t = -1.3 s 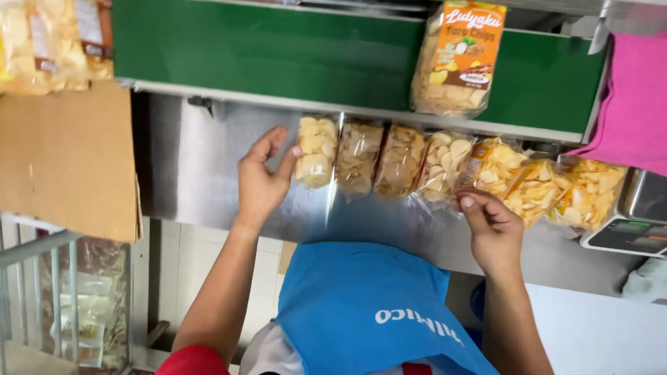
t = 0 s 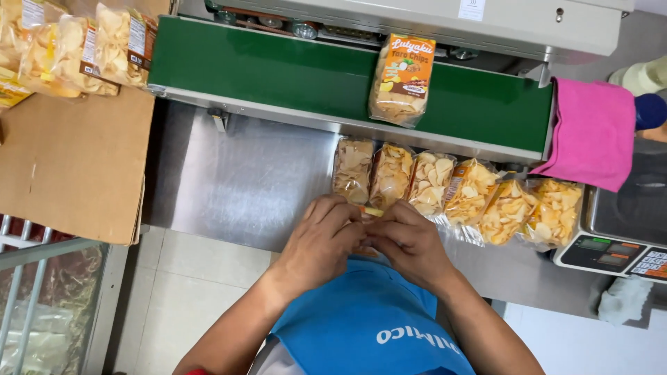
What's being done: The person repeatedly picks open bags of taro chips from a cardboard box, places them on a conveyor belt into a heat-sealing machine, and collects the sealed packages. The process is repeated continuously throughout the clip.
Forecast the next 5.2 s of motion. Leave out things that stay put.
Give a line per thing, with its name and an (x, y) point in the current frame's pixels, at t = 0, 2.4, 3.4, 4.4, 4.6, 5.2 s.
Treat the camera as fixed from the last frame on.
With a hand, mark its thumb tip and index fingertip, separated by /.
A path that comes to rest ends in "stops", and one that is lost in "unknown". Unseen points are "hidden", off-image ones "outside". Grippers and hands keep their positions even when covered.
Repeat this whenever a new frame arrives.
orange-label taro chips bag: (402, 79) (402, 79) (311, 59) (288, 47) (283, 47) (265, 53)
orange-label taro chips bag: (369, 224) (319, 203) (417, 230) (430, 223) (428, 223) (422, 220)
left hand: (362, 229)/(361, 233) (146, 118)/(133, 105) (336, 94)/(284, 53) (310, 79)/(247, 33) (306, 77)/(241, 32) (287, 87)/(224, 43)
right hand: (367, 235)/(362, 232) (363, 207)/(353, 201) (435, 235)/(434, 227) (450, 229)/(448, 221) (449, 230)/(446, 221) (444, 225)/(442, 217)

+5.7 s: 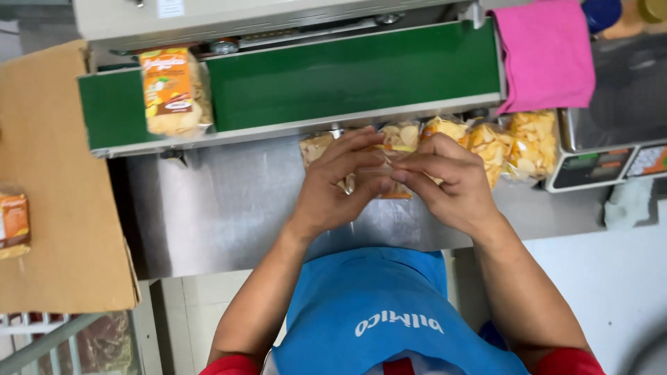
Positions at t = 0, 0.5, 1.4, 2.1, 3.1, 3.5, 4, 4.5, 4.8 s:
orange-label taro chips bag: (386, 175) (427, 97) outside outside outside (255, 93) stops
orange-label taro chips bag: (316, 151) (316, 151) (316, 151) (316, 151) (316, 151) (316, 151) (316, 151) (313, 170) (323, 200)
left hand: (394, 185)/(385, 162) (405, 93)/(401, 100) (440, 5)/(405, 5) (424, 1)/(389, 6) (377, 82)/(347, 65) (362, 116)/(332, 86) (348, 212)/(323, 206) (312, 214)/(312, 212) (325, 217)/(325, 217)
right hand: (396, 170)/(393, 166) (421, 98)/(418, 102) (443, 4)/(438, 15) (436, 3)/(431, 5) (422, 97)/(425, 79) (410, 108)/(417, 83) (369, 214)/(364, 203) (351, 222)/(342, 209) (326, 223)/(317, 208)

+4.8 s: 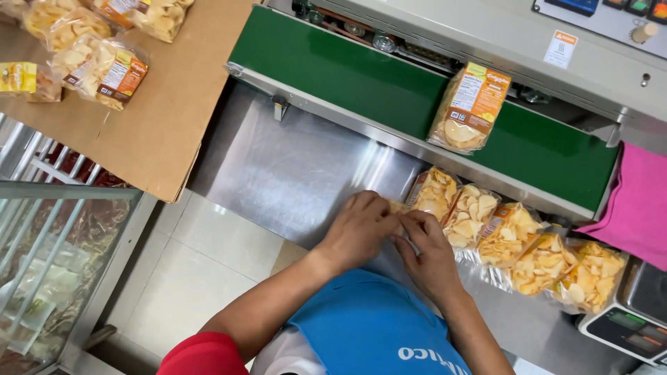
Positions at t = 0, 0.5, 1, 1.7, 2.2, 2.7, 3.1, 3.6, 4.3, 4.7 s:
orange-label taro chips bag: (471, 107) (471, 107) (471, 107) (471, 107) (471, 107) (471, 107) (386, 74) (376, 63) (361, 55) (354, 51)
orange-label taro chips bag: (396, 211) (438, 250) (457, 252) (475, 240) (489, 228) (502, 230) (493, 247) (488, 249) stops
left hand: (392, 226)/(391, 227) (432, 264)/(434, 261) (453, 263)/(456, 257) (489, 236)/(481, 235) (494, 230)/(489, 230) (438, 158)/(415, 100) (403, 105)/(363, 60) (391, 93)/(346, 41) (375, 82)/(327, 29) (366, 77)/(316, 24)
right hand: (395, 231)/(396, 214) (442, 262)/(441, 258) (459, 270)/(457, 262) (486, 241)/(489, 235) (492, 227)/(493, 230) (526, 246)/(533, 243) (528, 261)/(539, 257) (515, 264)/(523, 262) (509, 267)/(518, 264) (508, 267)/(517, 264)

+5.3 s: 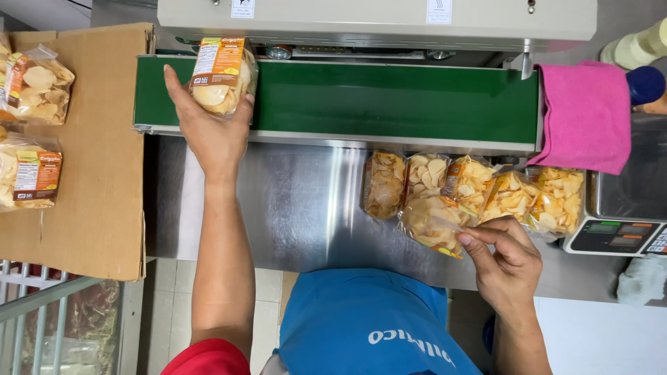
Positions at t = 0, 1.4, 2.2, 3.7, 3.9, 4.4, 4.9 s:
orange-label taro chips bag: (222, 77) (177, 72) stops
orange-label taro chips bag: (436, 224) (423, 212) (474, 148) (478, 59) (475, 58) (465, 61) (453, 71)
left hand: (245, 98)/(166, 68) (337, 161)/(307, 113) (462, 118)/(457, 120) (481, 49)/(446, 51) (478, 44)/(441, 47) (459, 50)/(425, 53) (458, 49)/(419, 53)
right hand: (460, 235)/(466, 232) (451, 219)/(453, 213) (478, 127)/(476, 126) (494, 56)/(489, 57) (485, 56)/(482, 55) (490, 55)/(479, 54) (469, 59)/(457, 55)

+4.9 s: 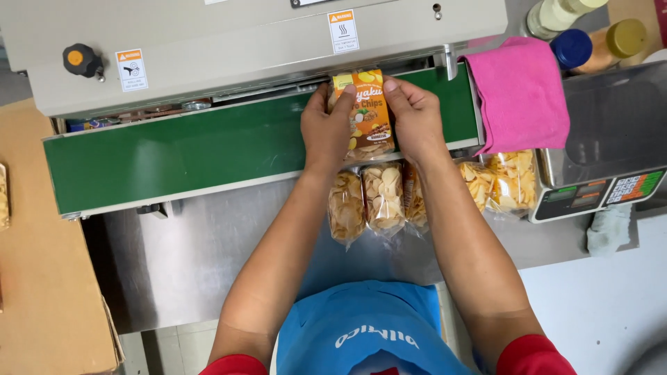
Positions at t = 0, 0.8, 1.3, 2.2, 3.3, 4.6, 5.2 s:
orange-label taro chips bag: (362, 115) (330, 160) (330, 160) (330, 160) (330, 160) (224, 153) (206, 153)
yellow-label taro chips bag: (346, 205) (346, 205) (343, 221) (356, 286) (382, 307) (388, 279) (386, 274)
left hand: (367, 80)/(335, 80) (337, 253)/(326, 228) (348, 267)/(338, 230) (357, 286)/(359, 284) (381, 308)/(383, 310) (277, 186)/(186, 170) (247, 172)/(158, 162)
right hand: (385, 81)/(374, 77) (376, 256)/(372, 250) (361, 261)/(367, 261) (360, 291)/(358, 291) (384, 304)/(383, 302) (420, 270)/(419, 265) (415, 263)/(413, 261)

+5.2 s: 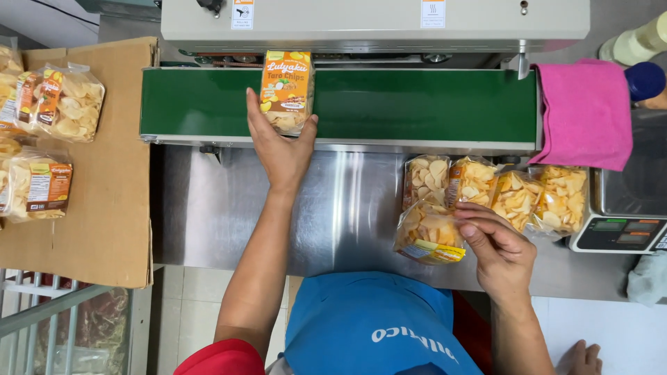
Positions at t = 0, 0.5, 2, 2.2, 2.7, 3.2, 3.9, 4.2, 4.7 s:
orange-label taro chips bag: (287, 92) (271, 89) (232, 89) (226, 90) (216, 74) stops
yellow-label taro chips bag: (429, 233) (429, 226) (428, 223) (426, 222) (450, 187) (457, 114) (458, 92) (456, 88) (443, 86)
left hand: (315, 120)/(248, 88) (296, 114)/(224, 78) (262, 109)/(182, 79) (256, 111)/(176, 81) (336, 134)/(297, 98) (473, 117)/(443, 90) (474, 80)/(440, 60) (465, 82)/(451, 67) (454, 87)/(413, 67)
right hand: (462, 226)/(459, 225) (460, 220)/(458, 220) (457, 217)/(455, 217) (456, 215)/(454, 216) (488, 158)/(488, 161) (489, 89)/(485, 95) (482, 60)/(478, 68) (493, 51)/(486, 56) (466, 57)/(472, 42)

